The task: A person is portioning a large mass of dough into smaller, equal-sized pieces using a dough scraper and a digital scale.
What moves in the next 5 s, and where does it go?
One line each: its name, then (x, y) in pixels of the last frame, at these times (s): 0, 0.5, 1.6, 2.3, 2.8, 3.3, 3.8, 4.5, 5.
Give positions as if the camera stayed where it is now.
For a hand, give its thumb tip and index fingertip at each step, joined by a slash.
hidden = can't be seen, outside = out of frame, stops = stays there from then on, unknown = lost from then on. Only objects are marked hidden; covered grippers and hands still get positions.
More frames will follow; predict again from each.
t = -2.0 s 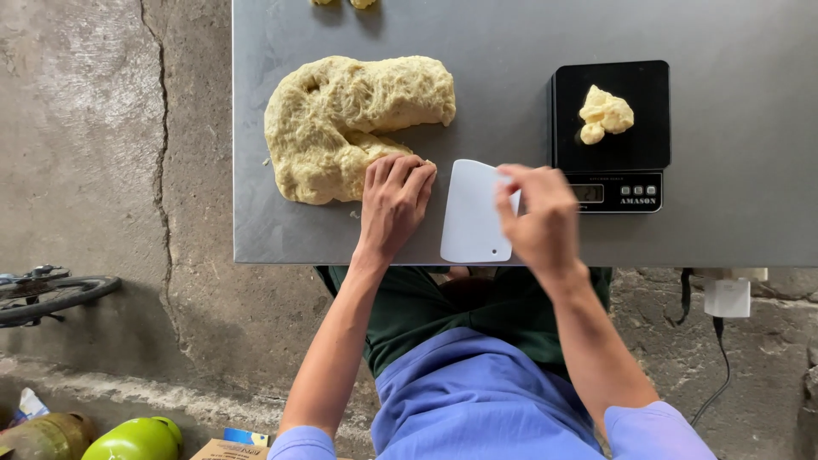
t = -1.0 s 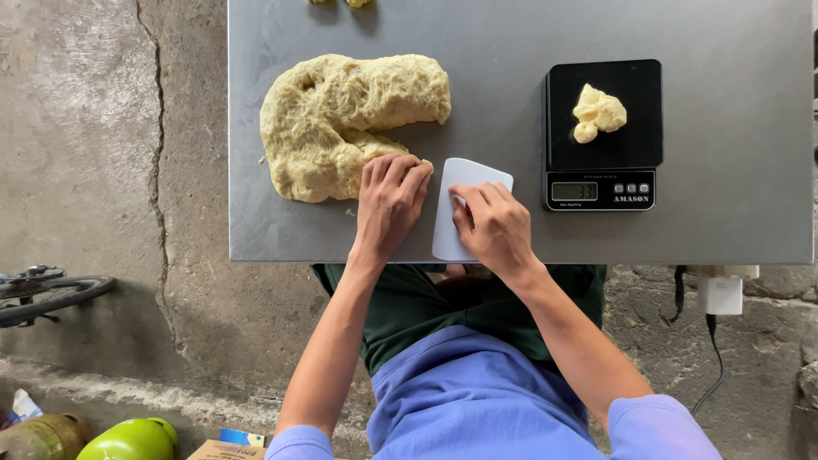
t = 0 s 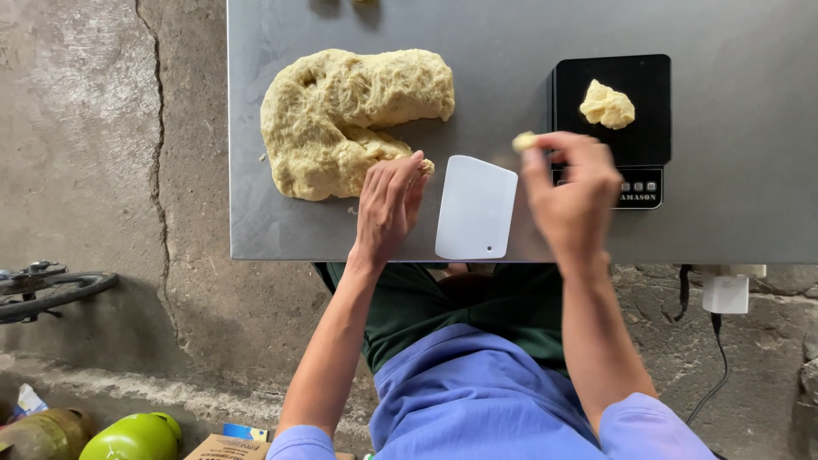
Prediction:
small bit of yellow dough: (524, 142) (431, 171) (435, 171) stops
left hand: (423, 175)/(422, 152) (419, 178)/(403, 152) (440, 184)/(433, 154) (439, 184)/(434, 163) (439, 175)/(443, 169) (438, 177)/(442, 170) (426, 178)/(433, 160) (420, 179)/(438, 172) (420, 180)/(440, 173)
right hand: (532, 149)/(536, 146) (436, 172)/(436, 152) (468, 163)/(471, 146) (600, 123)/(603, 108) (460, 200)/(453, 192) (460, 198)/(455, 192) (461, 195)/(455, 191) (461, 200)/(455, 195) (614, 127)/(616, 109)

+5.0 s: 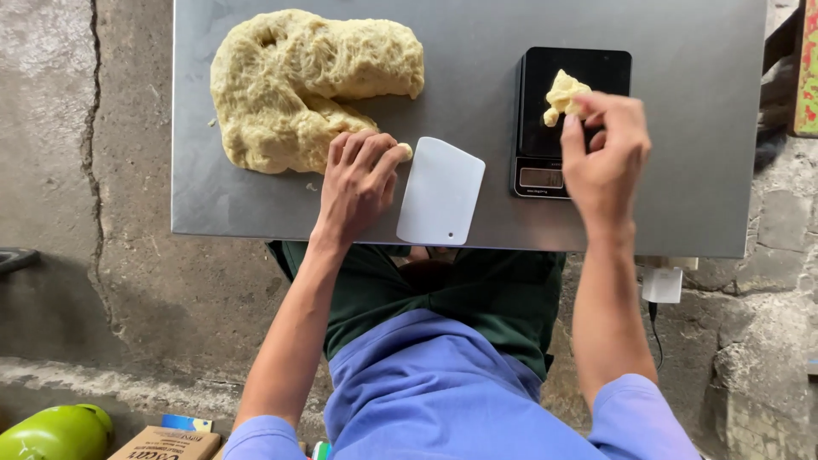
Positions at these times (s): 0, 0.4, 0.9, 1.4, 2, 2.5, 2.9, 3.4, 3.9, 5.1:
portion of yellow dough: (567, 95) (563, 94) (565, 105) (442, 227) (460, 270) (439, 239) (419, 258) (437, 280) (425, 234) (436, 263)
left hand: (383, 158)/(404, 152) (386, 155)/(402, 155) (370, 166)/(392, 157) (449, 252)/(424, 197) (431, 276)/(444, 258) (451, 276)/(425, 220) (425, 257)/(427, 237) (434, 281)/(447, 266) (448, 268)/(432, 217) (427, 268)/(431, 249)
right hand: (576, 117)/(578, 99) (536, 117)/(565, 68) (557, 111)/(564, 96) (443, 233)/(446, 216) (479, 263)/(476, 252) (462, 274)/(445, 223) (458, 278)/(455, 239) (458, 284)/(447, 273) (433, 279)/(432, 240) (465, 275)/(457, 267)

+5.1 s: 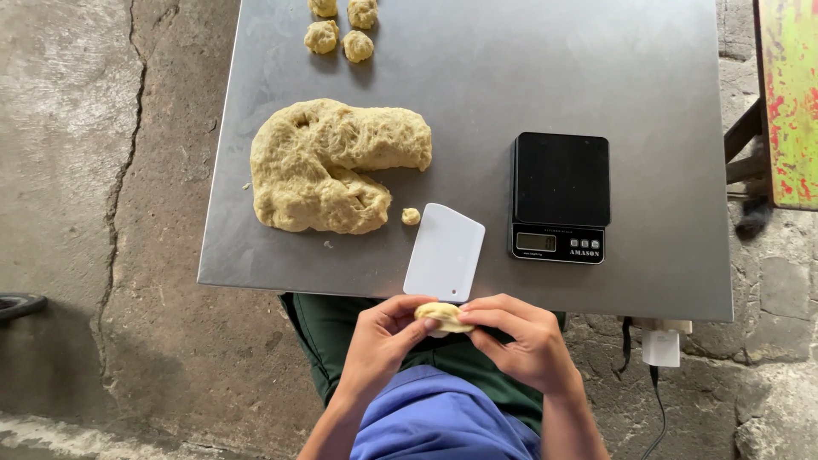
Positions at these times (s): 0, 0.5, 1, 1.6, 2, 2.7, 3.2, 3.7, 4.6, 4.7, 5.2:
portion of yellow dough: (442, 316) (446, 319) (460, 323) (448, 304) (439, 311) (454, 302) (410, 298) (382, 311) (357, 311) (354, 310) (335, 296)
small bit of yellow dough: (410, 216) (410, 216) (410, 216) (410, 216) (410, 216) (410, 216) (410, 216) (410, 216) (362, 187) stops
left hand: (434, 321)/(438, 303) (438, 331)/(426, 270) (432, 329)/(436, 317) (450, 326)/(443, 288) (427, 306)/(433, 293) (427, 321)/(421, 269) (386, 293)/(411, 276) (383, 295)/(396, 291) (357, 295)/(371, 296) (353, 293)/(368, 294) (330, 280)/(346, 281)
right hand: (470, 328)/(462, 320) (447, 338)/(439, 313) (486, 328)/(482, 319) (456, 316)/(450, 300) (464, 329)/(467, 284) (470, 312)/(463, 292) (466, 321)/(462, 293) (465, 312)/(455, 292) (364, 207)/(353, 174) (361, 228)/(348, 195) (356, 229)/(357, 181)

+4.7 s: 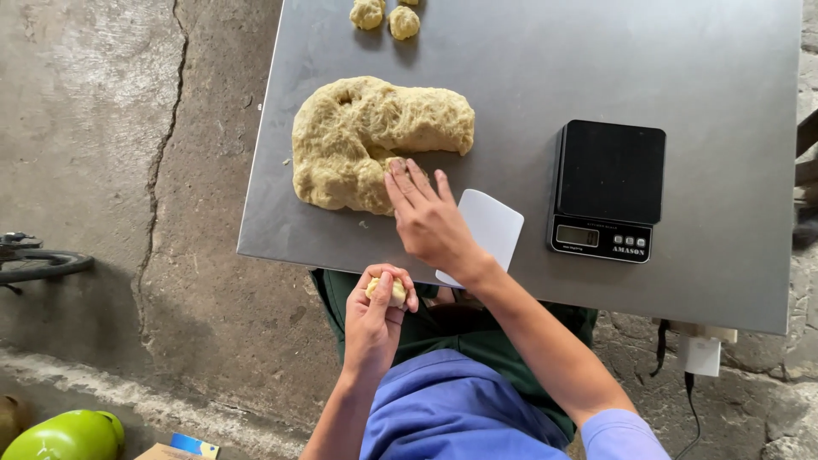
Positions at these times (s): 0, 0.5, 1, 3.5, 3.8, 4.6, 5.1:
portion of yellow dough: (386, 290) (368, 274) (314, 230) hidden hidden outside outside
left hand: (385, 274)/(400, 276) (364, 259)/(379, 261) (311, 222)/(318, 211) outside (384, 60)/(391, 42) (429, 210)/(432, 162) (437, 205)/(433, 182)
right hand: (397, 210)/(386, 175) (391, 210)/(396, 161) (403, 207)/(400, 163) (421, 190)/(409, 168) (423, 190)/(413, 162) (472, 245)/(462, 230) (483, 237)/(474, 225)

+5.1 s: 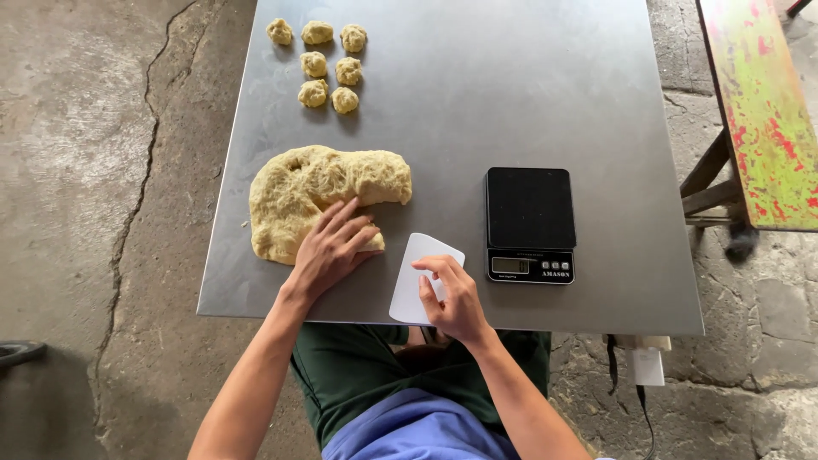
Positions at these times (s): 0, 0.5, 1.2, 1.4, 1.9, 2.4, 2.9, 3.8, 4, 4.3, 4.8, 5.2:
white plastic dough scraper: (422, 275) (422, 275) (425, 277) (424, 284) (435, 302) (452, 308) (444, 305) (450, 299) (451, 298) stops
left hand: (382, 251)/(376, 231) (384, 254)/(382, 233) (386, 254)/(386, 239) (387, 250)/(389, 232) (384, 254)/(387, 234) (388, 245)/(389, 231) (383, 254)/(380, 230) (395, 264)/(392, 230) (394, 268)/(391, 233) (392, 267)/(398, 243) (390, 266)/(390, 226) (384, 257)/(381, 232)
right hand: (421, 275)/(412, 265) (429, 272)/(420, 264) (405, 331)/(404, 295) (431, 327)/(408, 305) (450, 296)/(457, 271) (463, 291)/(465, 253) (455, 287)/(459, 256) (464, 278)/(465, 257) (467, 277)/(468, 258) stops

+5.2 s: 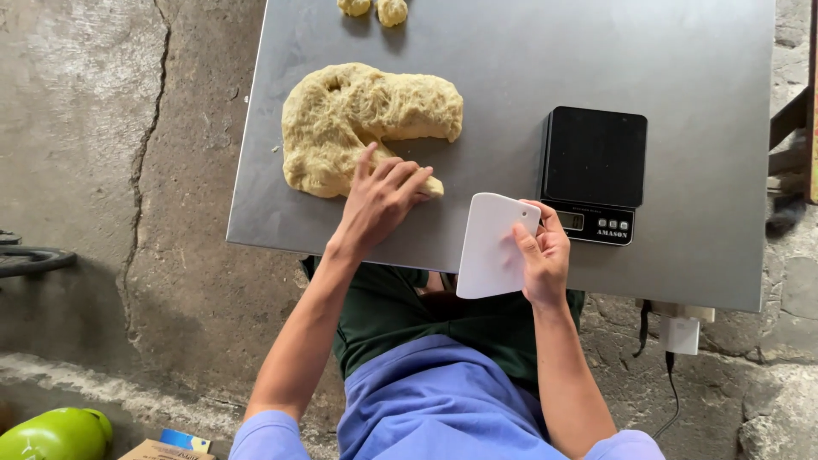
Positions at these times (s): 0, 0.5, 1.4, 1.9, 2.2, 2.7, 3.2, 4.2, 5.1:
white plastic dough scraper: (497, 245) (497, 243) (497, 239) (498, 240) (497, 240) (511, 230) (488, 186) (396, 172) (413, 180)
left hand: (428, 197)/(429, 170) (410, 200)/(417, 171) (433, 192)/(432, 168) (436, 201)/(441, 179) (442, 188)/(443, 162) (412, 191)/(421, 164) (406, 192)/(411, 180) (399, 191)/(401, 170) (408, 201)/(407, 192)
right hand: (521, 226)/(526, 205) (524, 224)/(526, 205) (526, 222)/(526, 220) (525, 222)/(526, 221) (526, 222)/(527, 219) (545, 211)/(534, 200) (519, 168)/(507, 143) (379, 144)/(410, 135) (404, 154)/(408, 144)

